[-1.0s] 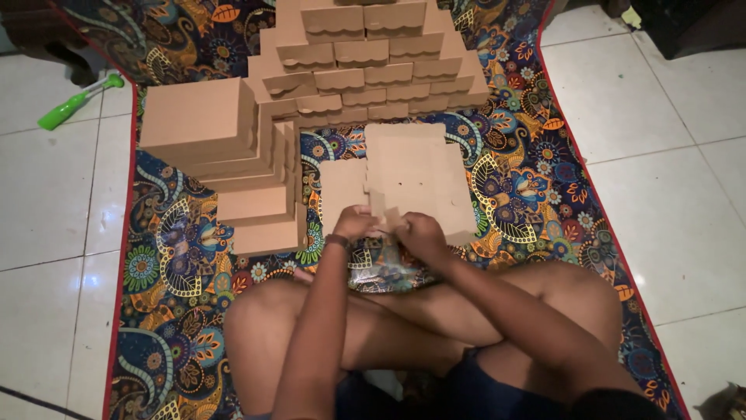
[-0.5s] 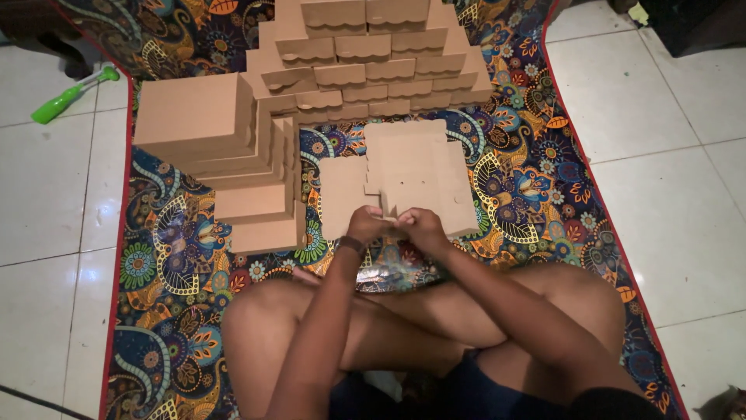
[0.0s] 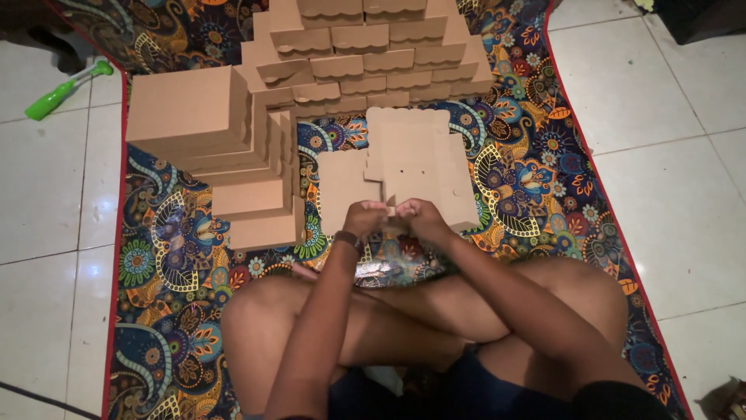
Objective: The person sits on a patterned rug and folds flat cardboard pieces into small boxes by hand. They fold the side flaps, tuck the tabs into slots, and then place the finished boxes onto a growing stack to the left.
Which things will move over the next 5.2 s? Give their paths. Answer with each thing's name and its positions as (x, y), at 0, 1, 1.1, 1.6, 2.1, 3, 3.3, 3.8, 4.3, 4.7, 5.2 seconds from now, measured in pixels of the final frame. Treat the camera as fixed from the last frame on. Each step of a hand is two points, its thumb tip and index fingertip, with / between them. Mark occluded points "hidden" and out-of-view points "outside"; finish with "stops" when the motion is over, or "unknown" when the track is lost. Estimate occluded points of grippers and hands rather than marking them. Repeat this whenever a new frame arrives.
cardboard box blank with scalloped lid: (415, 170) (392, 174) (383, 173) (378, 177) (377, 166) (377, 166) (383, 170) (391, 177) (432, 174) stops
left hand: (387, 212)/(382, 206) (363, 210)/(354, 198) (359, 211)/(348, 197) (411, 230)/(408, 221) (400, 201)/(404, 200) (398, 204)/(405, 192) (405, 206)/(418, 201) (387, 190)/(356, 179) (423, 202)/(418, 195) (393, 191)/(394, 196) (391, 195)/(392, 202)
right hand: (400, 212)/(396, 211) (445, 189)/(452, 194) (439, 209)/(440, 212) (429, 218)/(430, 221) (411, 202)/(413, 206) (414, 198)/(410, 201) (404, 195)/(414, 191) (431, 218)/(434, 197) (435, 163)/(434, 160) (411, 190)/(408, 188) (404, 200)/(401, 196)

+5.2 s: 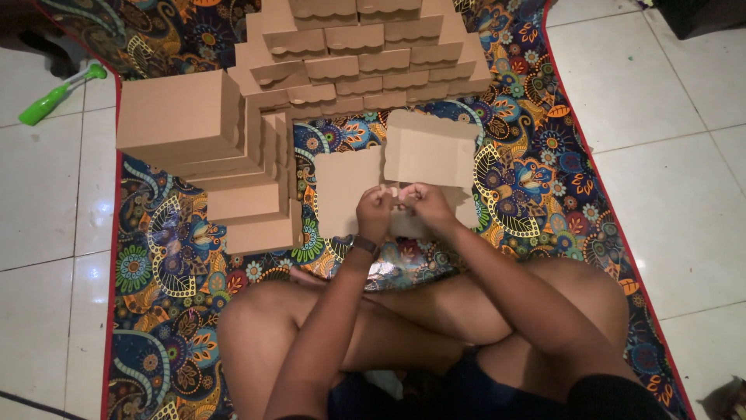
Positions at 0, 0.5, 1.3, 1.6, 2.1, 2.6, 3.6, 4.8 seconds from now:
cardboard box blank with scalloped lid: (428, 177) (424, 180) (384, 162) (381, 161) (359, 169) (364, 179) (367, 186) (374, 184)
left hand: (389, 195)/(391, 202) (406, 197)/(393, 198) (362, 173)/(357, 175) (356, 173)/(346, 175) (403, 182)/(386, 173) (386, 190)/(385, 175) (398, 202)/(401, 188) (410, 212)/(411, 193)
right hand: (402, 200)/(399, 196) (403, 198)/(401, 196) (423, 173)/(445, 154) (417, 173)/(430, 166) (393, 195)/(405, 179) (405, 197)/(407, 201) (408, 196)/(410, 202) (399, 189)/(408, 190)

